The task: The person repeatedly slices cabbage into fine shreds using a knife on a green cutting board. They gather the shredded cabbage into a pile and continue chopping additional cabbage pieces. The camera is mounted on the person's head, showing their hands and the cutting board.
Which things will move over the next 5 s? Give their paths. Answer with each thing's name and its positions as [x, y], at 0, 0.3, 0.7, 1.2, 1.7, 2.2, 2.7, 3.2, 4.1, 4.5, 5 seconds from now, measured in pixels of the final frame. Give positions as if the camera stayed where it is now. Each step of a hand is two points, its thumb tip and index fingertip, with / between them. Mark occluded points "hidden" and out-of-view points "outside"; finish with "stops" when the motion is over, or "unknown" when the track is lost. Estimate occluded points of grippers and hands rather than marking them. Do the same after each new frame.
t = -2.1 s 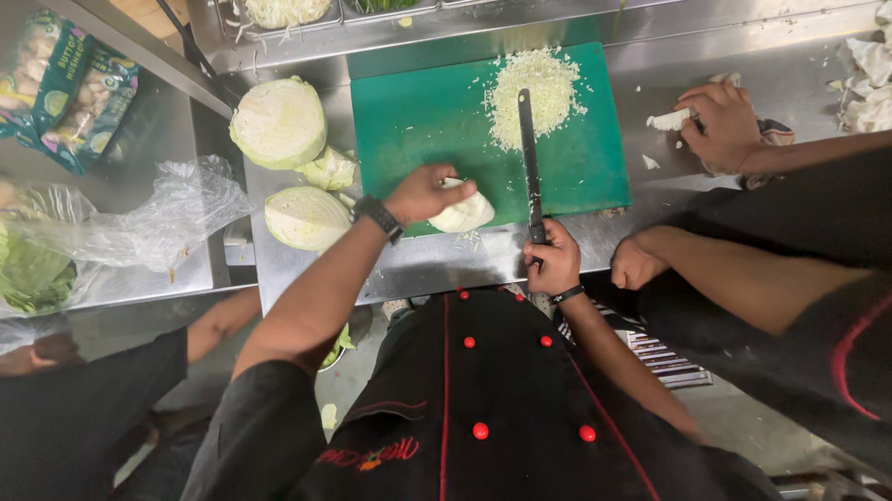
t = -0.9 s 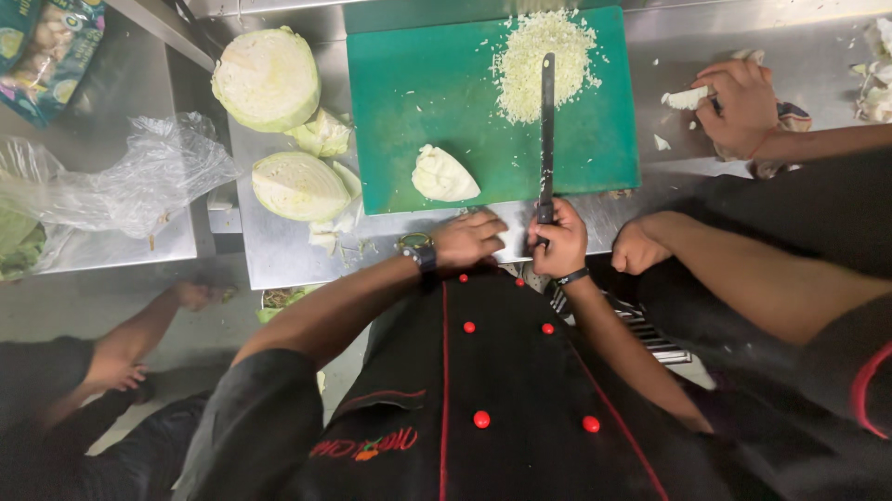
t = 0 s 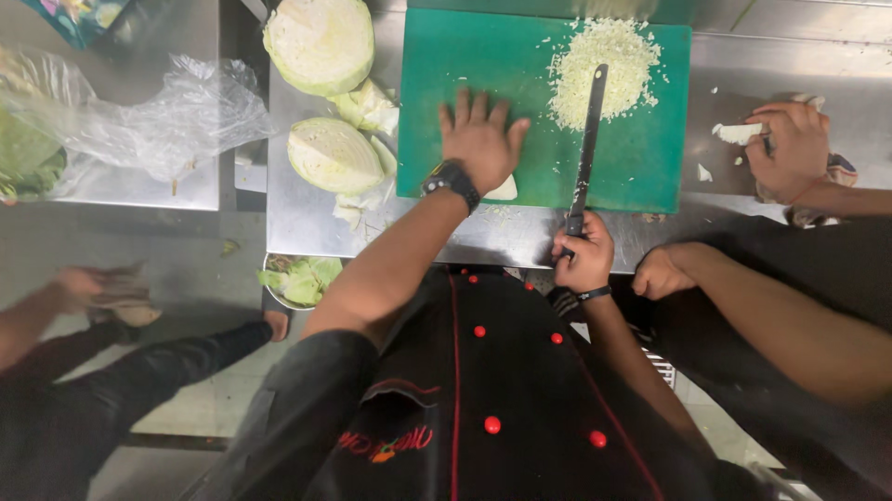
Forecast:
long black-handled knife: [587, 156] [585, 152] [580, 164] [579, 163] [526, 168] [513, 184] [512, 184] [509, 189] [506, 164] stops
left hand: [522, 121]/[503, 99] [537, 134]/[522, 97] [541, 133]/[526, 95] [536, 122]/[521, 77] [480, 166]/[499, 149] [479, 163]/[497, 143] [480, 164]/[499, 144] [478, 167]/[498, 146] [481, 170]/[490, 149] stops
right hand: [567, 246]/[565, 223] [567, 244]/[555, 233] [561, 241]/[566, 220] [560, 253]/[555, 247] [536, 259]/[547, 225] [535, 234]/[541, 224] [528, 237]/[537, 222] [526, 238]/[531, 218] [520, 236]/[525, 219] [525, 247]/[531, 217] [520, 246]/[531, 228]

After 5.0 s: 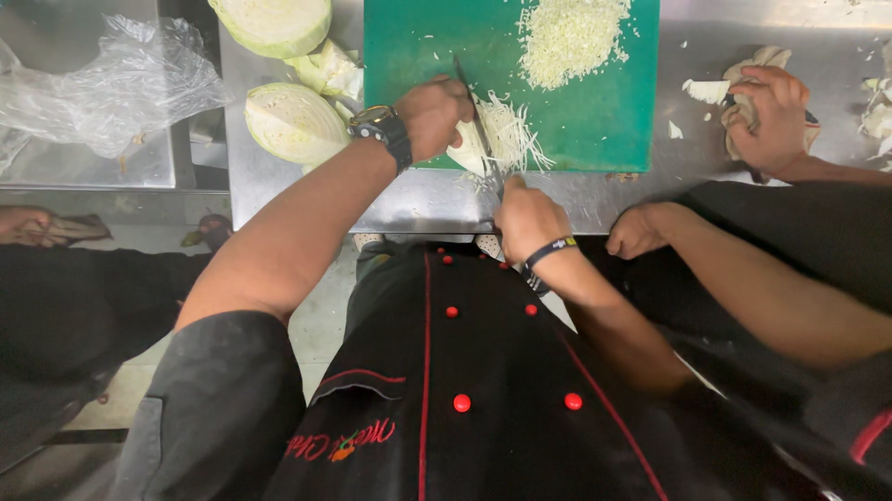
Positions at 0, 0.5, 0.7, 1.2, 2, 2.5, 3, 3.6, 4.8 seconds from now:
long black-handled knife: [482, 136] [478, 132] [479, 133] [465, 140] [449, 145] [487, 132] [481, 139] [486, 136] [490, 124]
small white cabbage portion: [477, 139] [475, 139] [479, 140] [465, 137] [442, 142] [491, 134] [490, 133] [497, 132] [503, 127]
left hand: [453, 142]/[465, 120] [452, 139]/[460, 119] [454, 139]/[462, 119] [442, 143]/[442, 120] [427, 133]/[433, 111] [472, 141]/[475, 120] [471, 138]/[472, 120] [473, 137]/[473, 127] [477, 130]/[476, 125]
right hand: [500, 218]/[509, 200] [500, 225]/[507, 197] [500, 228]/[504, 194] [486, 198]/[491, 187] [469, 211]/[470, 198] [514, 212]/[516, 188] [508, 207]/[513, 187] [515, 212]/[521, 191] [527, 219]/[532, 192]

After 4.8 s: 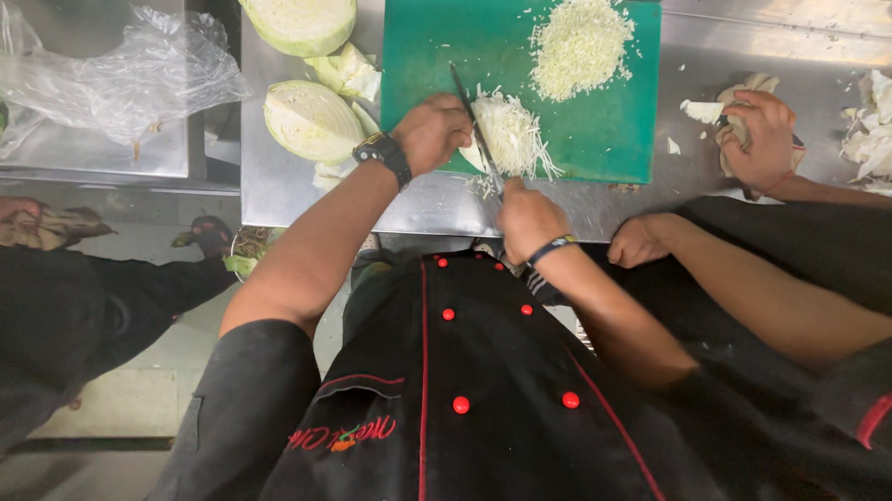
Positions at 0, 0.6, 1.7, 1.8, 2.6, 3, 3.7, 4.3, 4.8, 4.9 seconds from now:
long black-handled knife: [478, 136] [476, 142] [485, 153] [470, 145] [482, 150] [461, 124] [462, 130] [464, 128] [495, 126] [486, 133]
small white cabbage portion: [491, 139] [492, 137] [501, 140] [500, 140] [503, 134] [492, 134] [497, 128] [505, 124] stops
left hand: [466, 141]/[464, 137] [468, 142]/[472, 134] [467, 148]/[468, 144] [467, 148]/[468, 144] [463, 139]/[472, 137] [456, 141]/[449, 135] [452, 134]/[452, 133] [455, 135]/[458, 134] [452, 167]/[447, 144] [451, 160]/[447, 132]
right hand: [511, 229]/[517, 203] [500, 228]/[507, 198] [503, 250]/[505, 215] [498, 224]/[503, 205] [513, 237]/[507, 225] [488, 208]/[488, 200] [488, 219]/[486, 201] [483, 224]/[487, 192] [497, 200]/[492, 184] [492, 219]/[490, 199]

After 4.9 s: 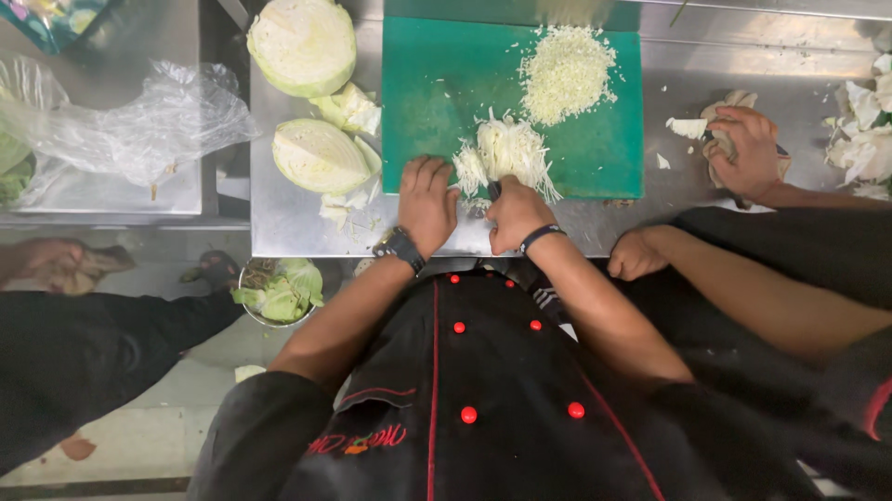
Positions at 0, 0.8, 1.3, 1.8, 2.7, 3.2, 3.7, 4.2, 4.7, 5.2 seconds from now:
long black-handled knife: [485, 164] [576, 157] [581, 160] [587, 155] [605, 182] [596, 177] [592, 152] [575, 147] [518, 145] [502, 151]
small white cabbage portion: [505, 154] [511, 154] [495, 150] [485, 149] [466, 179] [474, 171] [487, 168] [494, 148] [465, 143] [458, 144]
left hand: [453, 192]/[448, 166] [539, 162]/[536, 121] [515, 198]/[509, 112] [505, 182]/[500, 126] [508, 158]/[475, 117] [489, 193]/[489, 144] [503, 201]/[498, 129] [506, 196]/[507, 116] [498, 146]/[495, 137] [499, 151]/[497, 142]
right hand: [496, 244]/[494, 226] [551, 244]/[548, 233] [551, 245]/[547, 237] [551, 241]/[550, 233] [532, 233]/[530, 224] [522, 249]/[517, 240] [559, 243]/[556, 232] [533, 250]/[535, 226] [540, 256]/[541, 209] [520, 225]/[531, 209]

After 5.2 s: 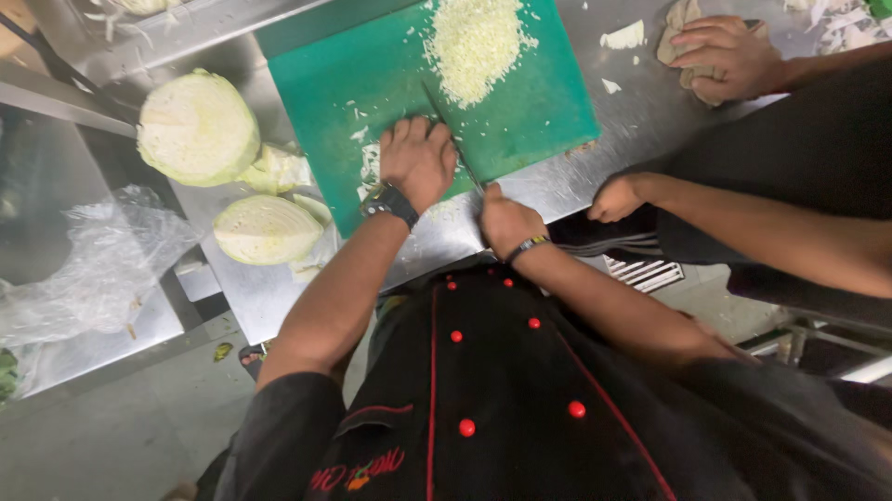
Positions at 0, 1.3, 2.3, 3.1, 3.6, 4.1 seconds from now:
long black-handled knife: [457, 146] [459, 156] [432, 148] [447, 125] [449, 147] [436, 152]
left hand: [453, 149]/[447, 140] [446, 157]/[440, 143] [439, 158]/[434, 146] [452, 173]/[428, 130] [437, 150]/[430, 138] [434, 148]/[426, 137]
right hand: [504, 210]/[508, 191] [505, 260]/[488, 221] [480, 214]/[480, 195] [491, 218]/[494, 180] [505, 250]/[492, 212] [485, 221]/[487, 189]

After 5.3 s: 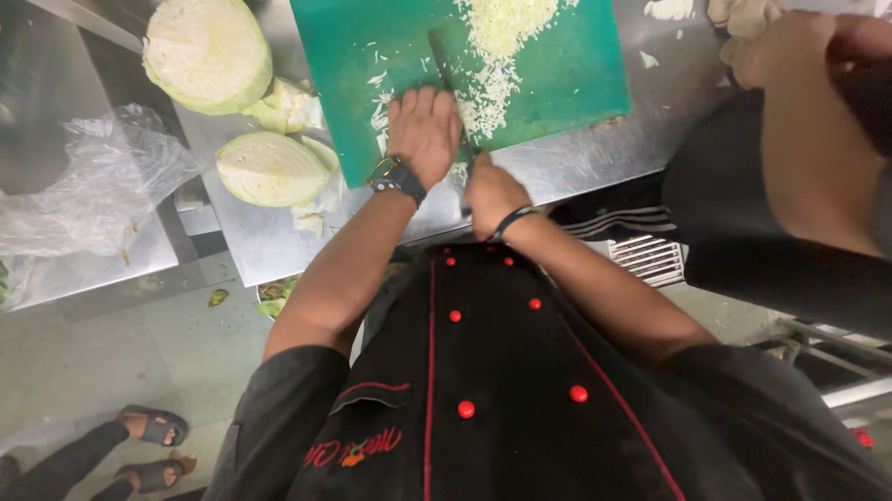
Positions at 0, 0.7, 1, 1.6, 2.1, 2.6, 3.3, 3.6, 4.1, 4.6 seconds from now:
long black-handled knife: [454, 111] [467, 127] [465, 125] [461, 125] [443, 96] [454, 127] [436, 120] [478, 91] [466, 98] [464, 100]
small white cabbage portion: [425, 125] [419, 124] [419, 124] [416, 123] [420, 130] [420, 137] [413, 140] [415, 130] [415, 106] [426, 114]
left hand: [451, 113]/[447, 106] [454, 134]/[452, 119] [452, 132]/[450, 117] [449, 128]/[445, 115] [447, 131]/[444, 118] [445, 126]/[441, 115] [445, 130]/[439, 118] [452, 138]/[433, 104] [452, 121]/[428, 66] [465, 142]/[432, 68]
right hand: [484, 229]/[490, 177] [512, 227]/[495, 204] [508, 220]/[495, 205] [502, 229]/[490, 194] [497, 196]/[495, 157] [504, 235]/[496, 191] [479, 178]/[481, 172] [506, 171]/[513, 142] [498, 202]/[504, 162] [505, 208]/[506, 165]

